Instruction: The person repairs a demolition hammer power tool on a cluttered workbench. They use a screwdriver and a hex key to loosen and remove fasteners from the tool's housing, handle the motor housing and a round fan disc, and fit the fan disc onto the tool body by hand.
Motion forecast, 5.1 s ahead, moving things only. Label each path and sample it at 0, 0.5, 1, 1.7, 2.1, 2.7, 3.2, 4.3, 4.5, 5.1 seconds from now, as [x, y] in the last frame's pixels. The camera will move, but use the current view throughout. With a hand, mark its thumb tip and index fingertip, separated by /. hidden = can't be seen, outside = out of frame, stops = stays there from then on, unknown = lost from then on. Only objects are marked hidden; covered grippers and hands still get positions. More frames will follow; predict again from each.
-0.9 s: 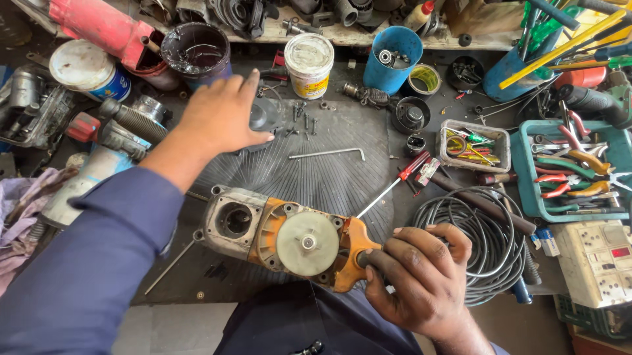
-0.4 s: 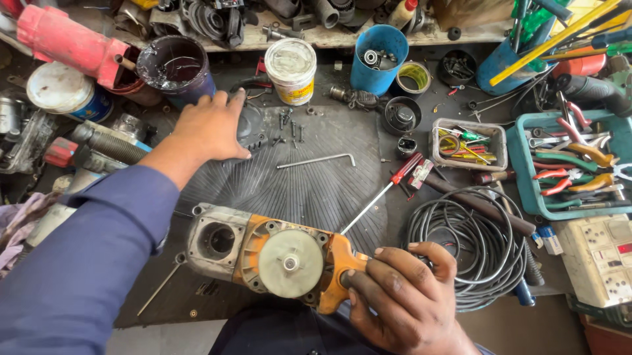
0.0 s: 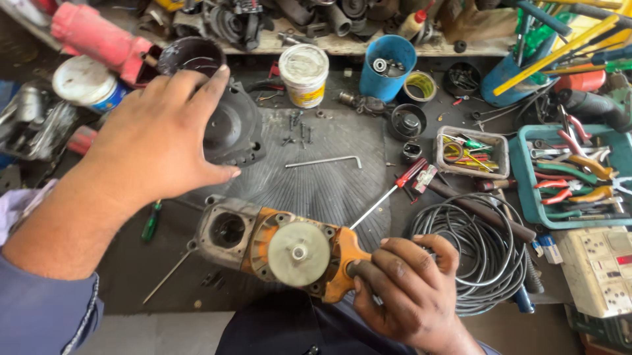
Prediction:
dark grey round fan cover: [227, 125] [249, 146] [244, 154] stops
orange and grey hammer motor housing: [276, 247] [275, 254] [258, 248] [252, 231] [286, 221] [253, 226] [246, 253] [256, 259] [262, 260] [279, 266]
pale round fan disc: [298, 253] [298, 257] [288, 257] [297, 225] [322, 185] [300, 225] [284, 264] [293, 265] [290, 270] [299, 272]
thin black plastic ring: hidden hidden [155, 192] [150, 262] [147, 255] [141, 251] stops
left hand: [229, 173]/[221, 71] [255, 177]/[250, 108] [173, 215]/[132, 161] [163, 278]/[149, 242] [156, 272]/[137, 237] [192, 286]/[170, 246] [263, 297]/[258, 209] [270, 304]/[298, 228] [270, 305]/[301, 230] [284, 310]/[321, 235]
right hand: [362, 274]/[360, 264] [364, 275]/[362, 268] [345, 276]/[343, 272] [302, 270]/[285, 194] [324, 217]/[331, 166] [297, 270]/[297, 194] [284, 300]/[287, 232] [329, 287]/[328, 277] [346, 289]/[357, 291] [355, 281]/[365, 289]

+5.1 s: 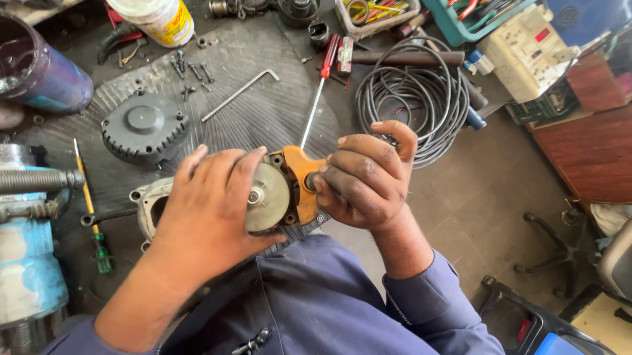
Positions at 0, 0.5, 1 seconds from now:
orange and grey hammer motor housing: [237, 202] [232, 200] [220, 204]
left hand: [273, 238]/[260, 150] [274, 227]/[261, 151] [234, 243]/[228, 155]

